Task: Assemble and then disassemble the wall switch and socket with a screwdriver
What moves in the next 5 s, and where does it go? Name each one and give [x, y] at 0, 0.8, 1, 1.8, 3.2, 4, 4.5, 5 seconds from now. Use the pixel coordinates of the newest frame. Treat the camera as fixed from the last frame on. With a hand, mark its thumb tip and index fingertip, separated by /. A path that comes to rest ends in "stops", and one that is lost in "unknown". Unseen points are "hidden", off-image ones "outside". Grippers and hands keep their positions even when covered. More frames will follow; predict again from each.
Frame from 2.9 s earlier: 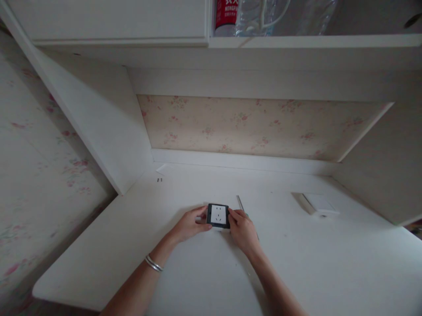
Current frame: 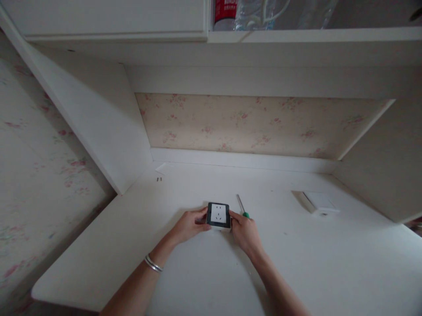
left hand: [212, 230]/[213, 206] [211, 229]/[214, 208] [212, 229]/[214, 207] [211, 228]/[214, 208] [211, 228]/[215, 209] [193, 214]/[195, 207] [154, 182]/[154, 180] unknown
right hand: [236, 218]/[227, 212] [236, 218]/[227, 212] [236, 219]/[226, 213] [235, 218]/[225, 213] [235, 219]/[226, 213] [237, 215]/[232, 208] [241, 210]/[235, 208] [243, 208]/[237, 206]

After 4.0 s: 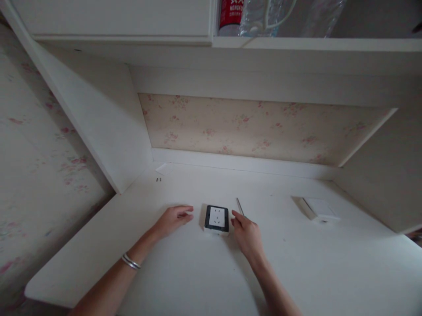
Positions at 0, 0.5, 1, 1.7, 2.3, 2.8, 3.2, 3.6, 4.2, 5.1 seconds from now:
small dark screw: [157, 180] [157, 180] [156, 178] [155, 176] [207, 203] [208, 209] [207, 206] [211, 211] hidden hidden
left hand: [192, 216]/[194, 209] [153, 182]/[154, 180] unknown
right hand: [236, 219]/[231, 211] [241, 214]/[234, 211] [242, 212]/[236, 210] [243, 212]/[236, 210] [250, 211]/[244, 208] [246, 212]/[241, 209] stops

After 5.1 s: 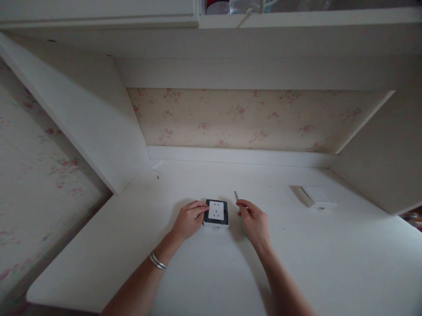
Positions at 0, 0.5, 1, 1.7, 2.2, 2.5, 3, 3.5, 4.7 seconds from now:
green-handled screwdriver: [239, 208] [239, 208] [244, 215] [205, 190] [210, 181] [211, 182] [209, 182] [210, 182] [206, 183]
left hand: [202, 211]/[212, 209] [204, 210]/[211, 205] [209, 227]/[208, 198] [212, 226]/[209, 198] stops
right hand: [243, 205]/[236, 203] [244, 209]/[243, 202] [254, 226]/[254, 217] [226, 181]/[232, 164] [220, 178]/[221, 164] [219, 181]/[219, 166] [218, 181]/[218, 167] [218, 181]/[218, 167] [216, 184]/[212, 167]

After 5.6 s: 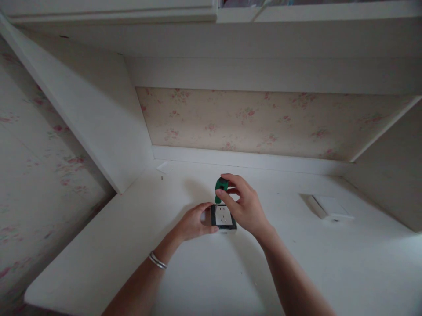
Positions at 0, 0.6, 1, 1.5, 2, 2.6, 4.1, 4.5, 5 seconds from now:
right hand: [222, 192]/[220, 176] [226, 188]/[221, 172] [227, 188]/[222, 171] [217, 182]/[219, 177] [206, 189]/[218, 180] [211, 192]/[218, 184] [212, 194]/[212, 186] [206, 187]/[211, 181] [209, 190]/[209, 183]

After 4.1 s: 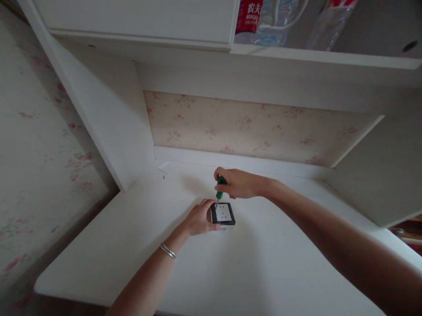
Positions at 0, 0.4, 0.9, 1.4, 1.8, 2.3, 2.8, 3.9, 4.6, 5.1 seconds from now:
right hand: [218, 189]/[218, 183] [214, 183]/[217, 179] [216, 186]/[215, 180] [215, 186]/[218, 182] [215, 186]/[220, 179] [215, 189]/[214, 179] [215, 188]/[218, 178] [220, 189]/[219, 182] [218, 185]/[228, 179] [218, 187]/[223, 178]

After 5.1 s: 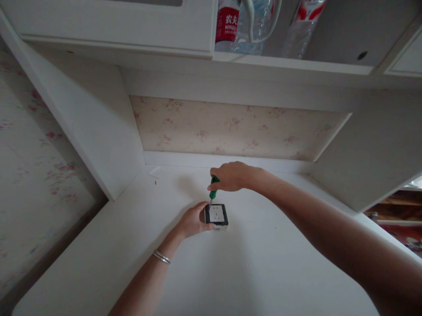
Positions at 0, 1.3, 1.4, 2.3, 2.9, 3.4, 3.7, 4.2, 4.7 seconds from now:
green-handled screwdriver: [213, 193] [213, 193] [213, 192] [212, 195] [210, 196] [235, 187] [270, 219] [269, 229] [266, 225]
right hand: [209, 188]/[215, 179] [205, 184]/[215, 178] [206, 187]/[213, 179] [208, 190]/[209, 179] [201, 188]/[212, 180] [249, 176]/[247, 182] [289, 223]/[285, 229] [290, 234]/[286, 236] [286, 229]/[281, 231]

